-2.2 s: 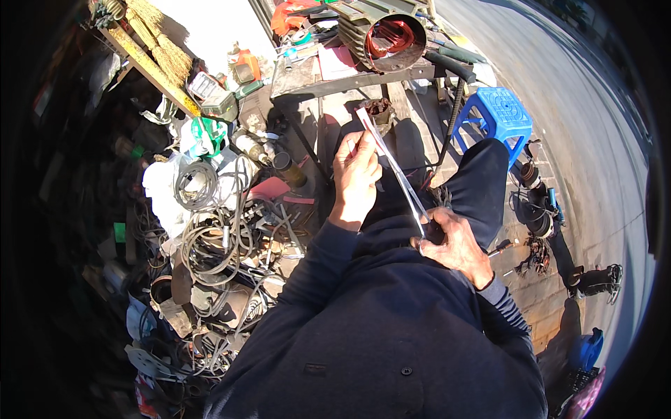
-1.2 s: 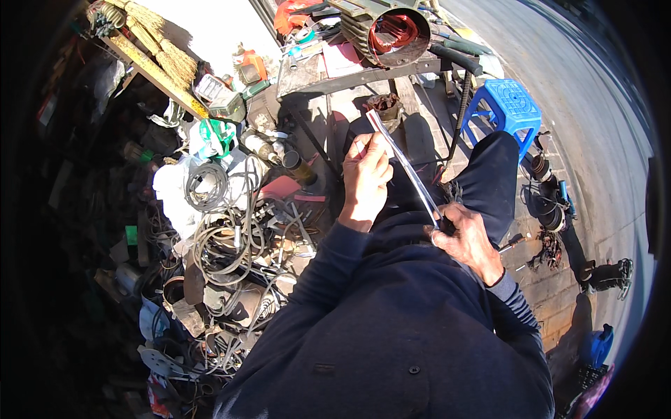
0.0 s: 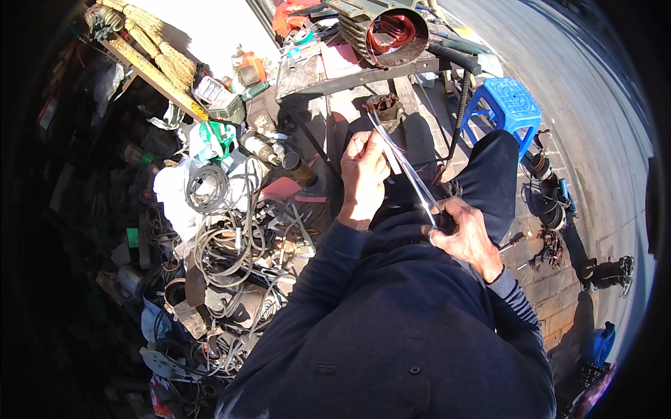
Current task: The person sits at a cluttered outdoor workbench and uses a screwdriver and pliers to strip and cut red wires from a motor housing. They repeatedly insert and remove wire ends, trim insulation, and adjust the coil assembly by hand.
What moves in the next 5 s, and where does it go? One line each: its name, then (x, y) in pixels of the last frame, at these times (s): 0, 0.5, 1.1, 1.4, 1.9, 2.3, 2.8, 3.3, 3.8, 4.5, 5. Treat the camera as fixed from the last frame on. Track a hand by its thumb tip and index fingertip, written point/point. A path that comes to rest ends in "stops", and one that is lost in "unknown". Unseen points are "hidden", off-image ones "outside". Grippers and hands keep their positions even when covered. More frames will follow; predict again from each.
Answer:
long steel scissors: (419, 191) (409, 164) (320, 48) (310, 44) (309, 57) stops
pink insulation paper strip: (389, 155) (373, 154) (321, 164) (322, 168) (337, 165) (392, 133) (416, 117) (415, 99) (416, 92) (422, 96) (413, 88)
left hand: (373, 135)/(378, 139) (357, 140)/(361, 144) (302, 152)/(311, 153) (308, 158)/(313, 157) (335, 147)/(341, 144) (372, 124)/(377, 121) (407, 115)/(410, 109) (411, 109)/(412, 100) (412, 93)/(408, 90) (416, 84)/(414, 85) (411, 82)/(406, 81)
right hand: (433, 229)/(440, 215) (418, 204)/(420, 198) (316, 70)/(326, 68) (309, 72)/(319, 67) (339, 165)/(331, 158) (390, 127)/(393, 127) (420, 119)/(418, 118) (423, 103)/(423, 98) (419, 98)/(420, 94) (424, 101)/(431, 107) (420, 97)/(425, 100)

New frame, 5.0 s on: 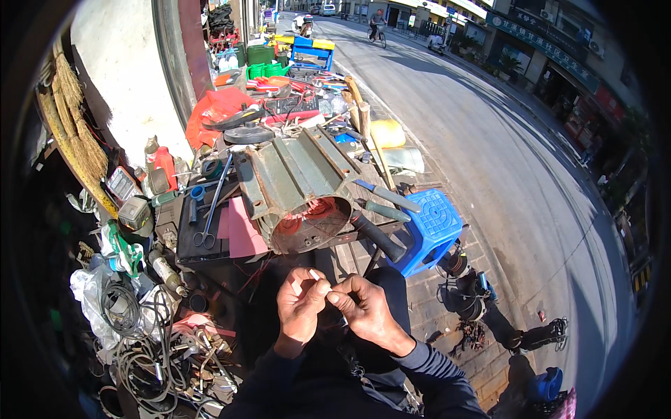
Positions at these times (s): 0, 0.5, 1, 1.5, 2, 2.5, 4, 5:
pink insulation paper strip: (323, 285) (326, 291) (335, 289) (340, 285) (339, 284) (338, 288) (337, 199) (335, 199)
pink insulation paper strip: (297, 287) (292, 286) (300, 282) (315, 281) hidden hidden hidden hidden
left hand: (321, 283)/(316, 279) (316, 279)/(310, 277) (322, 277)/(318, 277) (339, 277)/(334, 277) (318, 274)/(316, 275) (334, 279)/(326, 281) (319, 230)/(324, 210) (315, 228)/(323, 210)
right hand: (330, 296)/(335, 294) (330, 300)/(333, 298) (337, 294)/(342, 296) (346, 287)/(351, 291) (347, 292)/(352, 294) (340, 293)/(345, 292) (324, 226)/(332, 219) (325, 225)/(332, 216)

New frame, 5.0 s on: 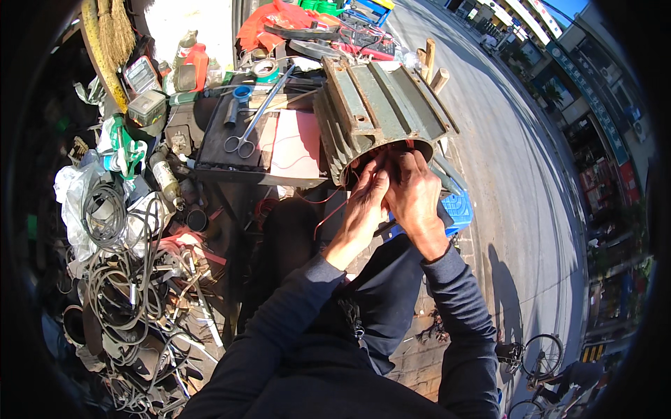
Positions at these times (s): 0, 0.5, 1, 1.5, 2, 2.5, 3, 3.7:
left hand: (382, 169)/(385, 154) (377, 167)/(386, 152) (367, 231)/(379, 227) (343, 248)/(352, 251) (339, 248)/(349, 252) (271, 221)/(291, 217) (321, 42)/(332, 49) (321, 60)/(331, 66)
right hand: (385, 170)/(396, 164) (390, 173)/(402, 165) (397, 165)/(402, 166) (401, 167)/(413, 156) (401, 157)/(447, 129) (396, 154)/(443, 130) (395, 148)/(435, 130) (394, 152)/(433, 130)

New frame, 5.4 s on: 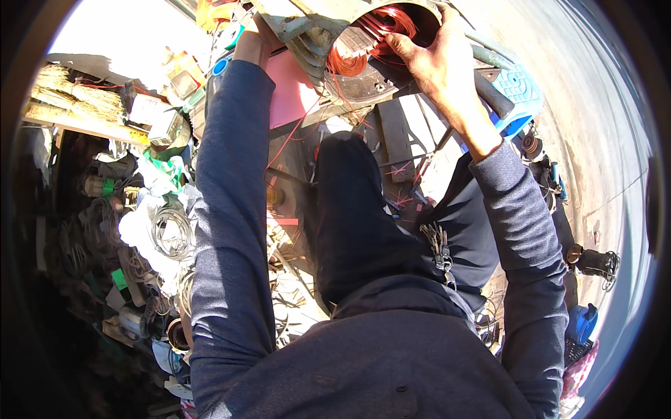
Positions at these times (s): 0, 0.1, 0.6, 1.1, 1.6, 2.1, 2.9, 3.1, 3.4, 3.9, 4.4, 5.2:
pink insulation paper strip: hidden hidden hidden hidden hidden hidden hidden hidden (190, 128) (397, 213) (408, 183) (413, 176)
left hand: outside outside outside outside outside outside outside outside (154, 120)/(177, 84) (375, 173)/(414, 159) (407, 175)/(403, 165) (410, 186)/(409, 171)
right hand: (400, 37)/(436, 1) (395, 36)/(429, 1) (390, 33)/(427, 8) (392, 34)/(427, 13) (391, 34)/(427, 11) (391, 33)/(428, 9) (393, 37)/(428, 9) (414, 39)/outside (420, 134)/(428, 116) (391, 200)/(392, 195) (413, 180)/(417, 180) (419, 189)/(423, 176)

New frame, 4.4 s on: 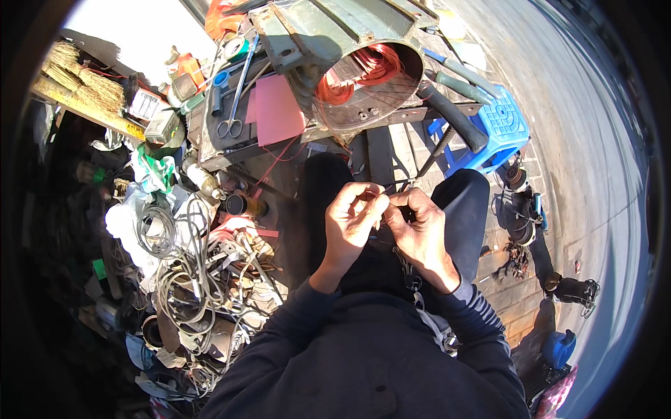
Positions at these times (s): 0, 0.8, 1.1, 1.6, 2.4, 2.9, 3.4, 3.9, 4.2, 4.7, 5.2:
pink insulation paper strip: (382, 206) (385, 200) (388, 200) (386, 205) (389, 191) (385, 175) (391, 185) (411, 137) (400, 77) (396, 54) hidden
left hand: (381, 198)/(379, 189) (382, 209)/(381, 195) (384, 204)/(380, 193) (383, 199)/(380, 190) (383, 180)/(375, 176) (388, 179)/(392, 174) (385, 169)/(385, 174) (390, 120)/(404, 124) (375, 110)/(399, 86) (380, 100)/(390, 73) (372, 95)/(387, 67)
right hand: (387, 204)/(390, 205) (389, 212)/(393, 201) (388, 209)/(394, 206) (387, 209)/(395, 208) (391, 202)/(398, 202) (394, 193)/(399, 196) (395, 198)/(398, 201) (417, 146)/(420, 148) (411, 102)/(415, 91) (397, 93)/(399, 81) (391, 85)/(396, 75)

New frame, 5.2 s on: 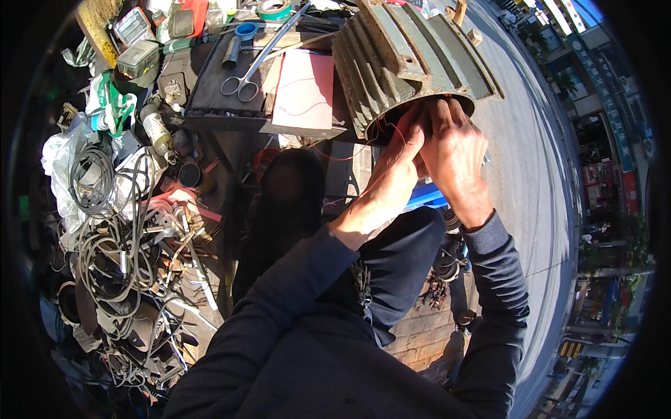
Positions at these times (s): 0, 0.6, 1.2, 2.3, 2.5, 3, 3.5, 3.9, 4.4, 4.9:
left hand: (415, 125)/(426, 103) (403, 126)/(418, 109) (368, 198)/(391, 184) (336, 201)/(360, 192) (268, 173)/(304, 152) outside outside outside stops
right hand: (423, 120)/(433, 114) (423, 119)/(431, 114) (424, 120)/(430, 112) (424, 101)/(457, 97) (426, 101)/(458, 96) (422, 98)/(462, 94) (420, 101)/(458, 94) stops

